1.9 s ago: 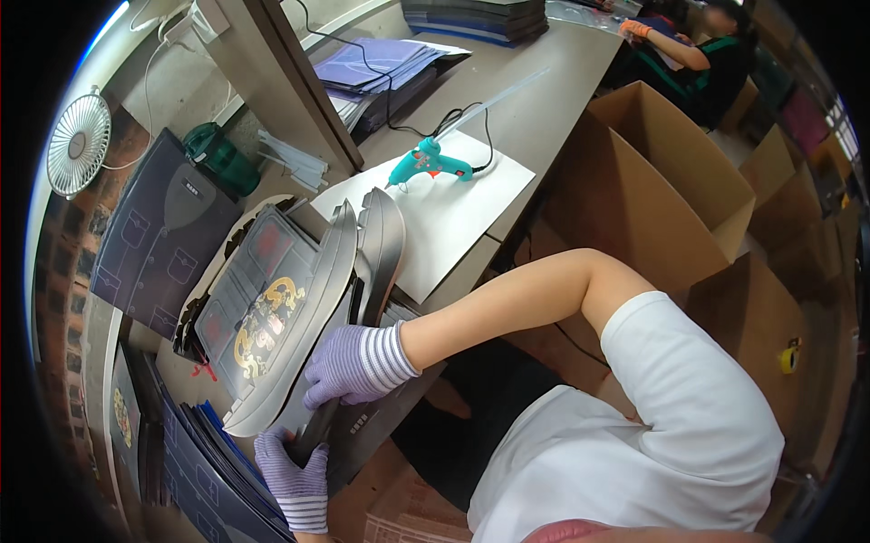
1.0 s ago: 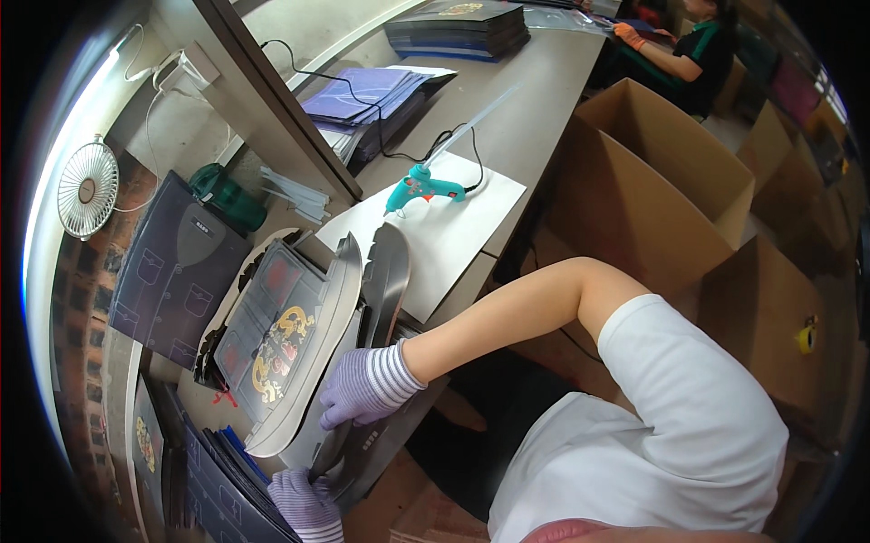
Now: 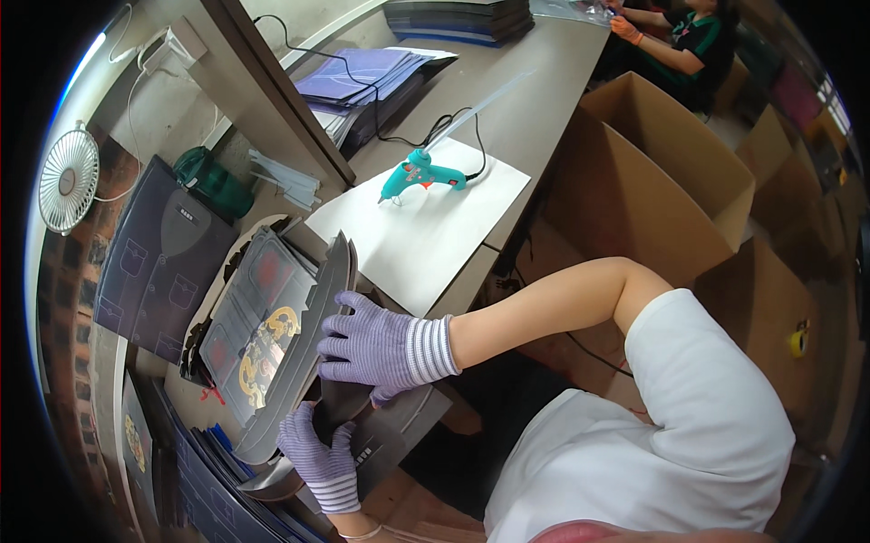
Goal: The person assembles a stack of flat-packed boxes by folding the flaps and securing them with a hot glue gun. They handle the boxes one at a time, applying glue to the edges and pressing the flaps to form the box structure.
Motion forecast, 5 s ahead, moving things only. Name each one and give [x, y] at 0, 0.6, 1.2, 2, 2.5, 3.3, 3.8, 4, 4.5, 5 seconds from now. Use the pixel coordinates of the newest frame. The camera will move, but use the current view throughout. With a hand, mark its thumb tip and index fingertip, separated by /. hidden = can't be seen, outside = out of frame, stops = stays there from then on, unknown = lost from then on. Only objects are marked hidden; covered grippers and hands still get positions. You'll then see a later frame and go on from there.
curved black notched cardboard strip: [340, 396] [335, 394] [314, 445] [329, 430] [325, 430] [321, 433] [282, 452] [225, 378] [204, 291] [196, 326]
curved black notched cardboard strip: [299, 360] [299, 360] [299, 360] [299, 360] [299, 360] [299, 360] [299, 360] [299, 360] [296, 372] [306, 389]
stack of navy printed flat boxes: [217, 491] [217, 491] [217, 491] [217, 491] [217, 491] [217, 491] [217, 491] [217, 491] [217, 491] outside
left hand: [351, 427]/[314, 404] [356, 401]/[331, 386] [376, 377]/[350, 360] [386, 381]/[363, 366] [383, 383]/[359, 367] [387, 376]/[366, 373] [356, 388]/[340, 388] [295, 311]/[281, 311] [222, 274]/[201, 259] [330, 520]/[302, 504]
right hand: [374, 399]/[323, 365] [394, 364]/[336, 331] [383, 351]/[346, 332] [417, 317]/[386, 306] [409, 326]/[380, 303] [411, 325]/[381, 333] [383, 326]/[362, 316] [334, 269]/[314, 246] [335, 333]/[295, 313] [338, 343]/[299, 334]

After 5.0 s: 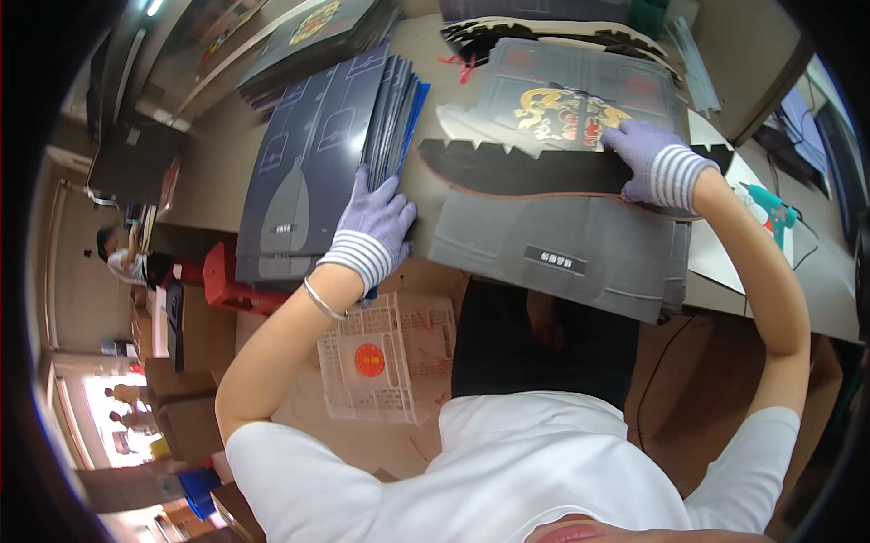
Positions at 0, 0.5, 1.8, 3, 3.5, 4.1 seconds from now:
curved black notched cardboard strip: [564, 171] [572, 168] [564, 182] [597, 163] [589, 179] [582, 190]
stack of navy printed flat boxes: [324, 163] [318, 172] [296, 168] stops
left hand: [403, 248]/[403, 210] [385, 240]/[393, 209] [509, 152]/[505, 152] [559, 143]/[559, 138] [563, 188]/[562, 179] [533, 211]/[558, 183]
right hand: [627, 190]/[613, 144] [630, 188]/[616, 143] [637, 173]/[641, 143] [635, 158]/[624, 140] [618, 196]/[615, 185] [574, 141]/[571, 113]

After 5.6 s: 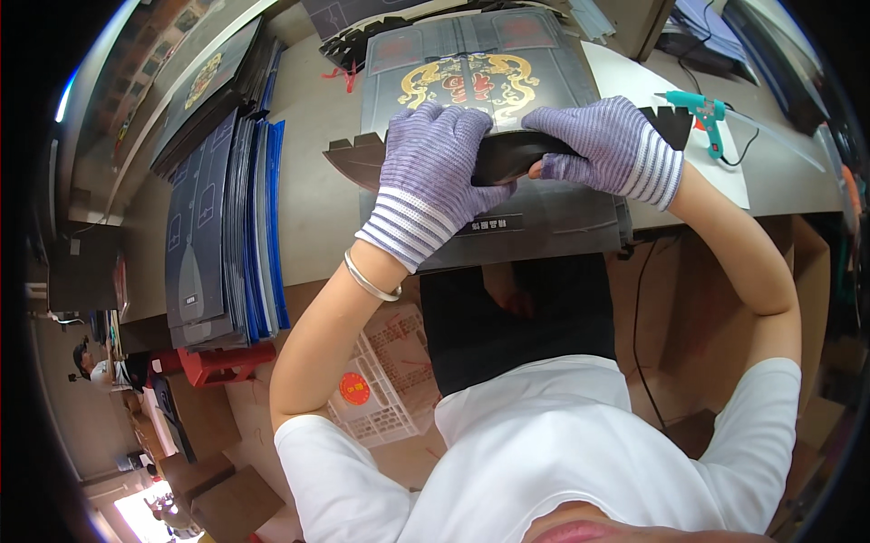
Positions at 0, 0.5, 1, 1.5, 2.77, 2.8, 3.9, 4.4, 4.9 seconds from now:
curved black notched cardboard strip: [506, 155] [512, 164] [496, 157] [500, 162] [467, 194] [468, 195] [515, 172] [519, 160] [549, 159]
left hand: [503, 183]/[480, 125] [495, 177]/[477, 161] [441, 175]/[427, 105] [454, 196]/[436, 151] [423, 227]/[405, 192] [420, 229]/[403, 193] [401, 208]/[389, 189] [547, 178]/[540, 123] [559, 176]/[563, 143]
right hand: [532, 174]/[529, 122] [536, 173]/[529, 136] [557, 163]/[540, 136] [552, 164]/[539, 131] [457, 211]/[436, 179] [454, 215]/[433, 183] [466, 208]/[441, 166] [579, 169]/[573, 106] [575, 175]/[578, 123]

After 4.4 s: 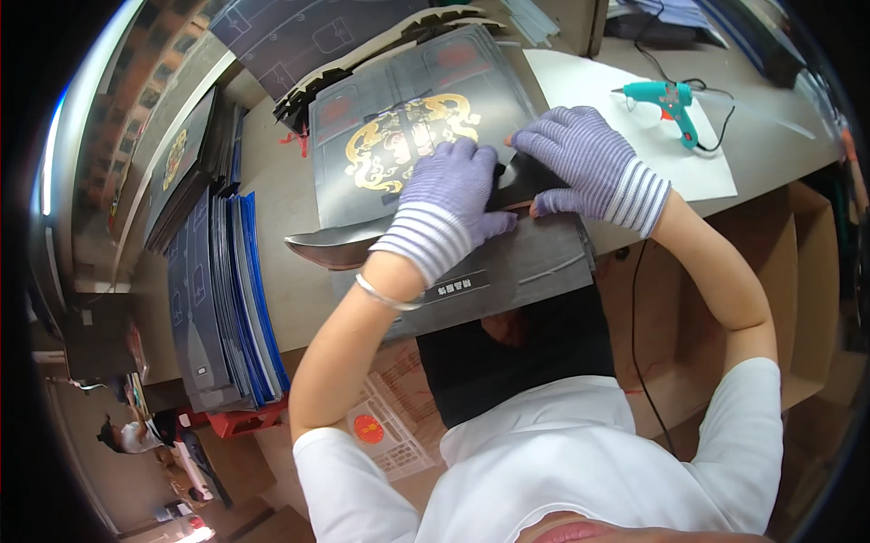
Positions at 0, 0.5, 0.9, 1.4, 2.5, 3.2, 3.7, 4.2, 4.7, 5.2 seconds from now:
curved black notched cardboard strip: [469, 204] [489, 201] [469, 205] [489, 201] [464, 204] [477, 210] [454, 206] [445, 196] [446, 215] [443, 198]
left hand: [502, 217]/[485, 159] [513, 214]/[511, 177] [507, 219]/[511, 180] [530, 210]/[533, 174] [431, 214]/[436, 190] [523, 221]/[531, 185] [510, 223]/[530, 187] [543, 228]/[564, 184] [570, 231]/[586, 201] [572, 224]/[583, 201]
right hand: [535, 199]/[516, 132] [532, 207]/[524, 150] [564, 198]/[563, 164] [589, 200]/[594, 167] [620, 176]/[618, 149] [613, 202]/[613, 171] [616, 215]/[614, 185] [619, 201]/[616, 200] [606, 201]/[600, 202] [605, 232]/[607, 198]

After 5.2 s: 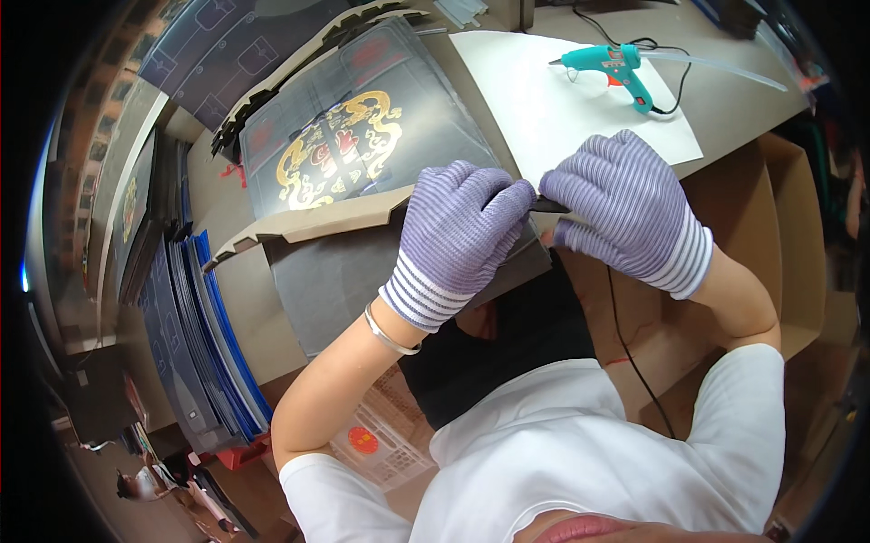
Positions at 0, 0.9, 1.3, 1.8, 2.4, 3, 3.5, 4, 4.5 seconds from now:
curved black notched cardboard strip: [381, 210] [295, 48] [276, 69] stops
left hand: [516, 220]/[523, 194] [300, 61]/[286, 50] [250, 85]/[250, 77] [236, 186]/[239, 177] [247, 173]/[250, 166] [264, 166]/[268, 159] [257, 174]/[261, 167] unknown
right hand: [553, 224]/[550, 188] [566, 81]/[561, 67] unknown

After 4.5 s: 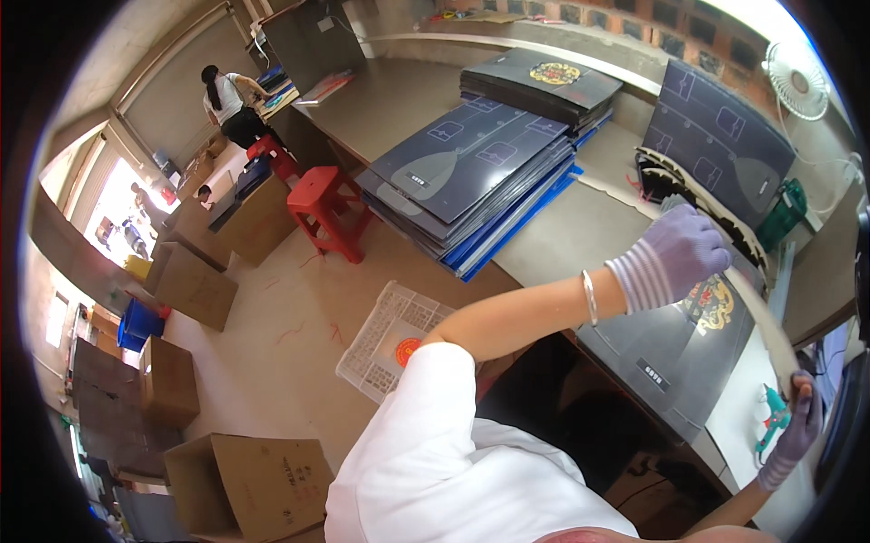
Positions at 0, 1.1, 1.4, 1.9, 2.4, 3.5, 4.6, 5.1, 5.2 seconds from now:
curved black notched cardboard strip: [759, 312] [660, 322] [658, 325] [646, 331] [644, 337] [674, 341] [665, 329] stops
left hand: [706, 270]/[714, 263] [641, 291]/[648, 285] [644, 297]/[649, 295] [624, 323]/[627, 316] [610, 337]/[634, 320] [657, 345]/[665, 325] [649, 329]/[667, 307] [631, 320]/[645, 300] [639, 309]/[651, 284]
right hand: [803, 391]/[801, 377] [694, 330]/[695, 316] [686, 336]/[687, 322] [674, 358]/[677, 342] [687, 304]/[699, 282] [686, 355]/[691, 341] [664, 342]/[673, 313] [660, 343]/[667, 320] [661, 343]/[668, 320]

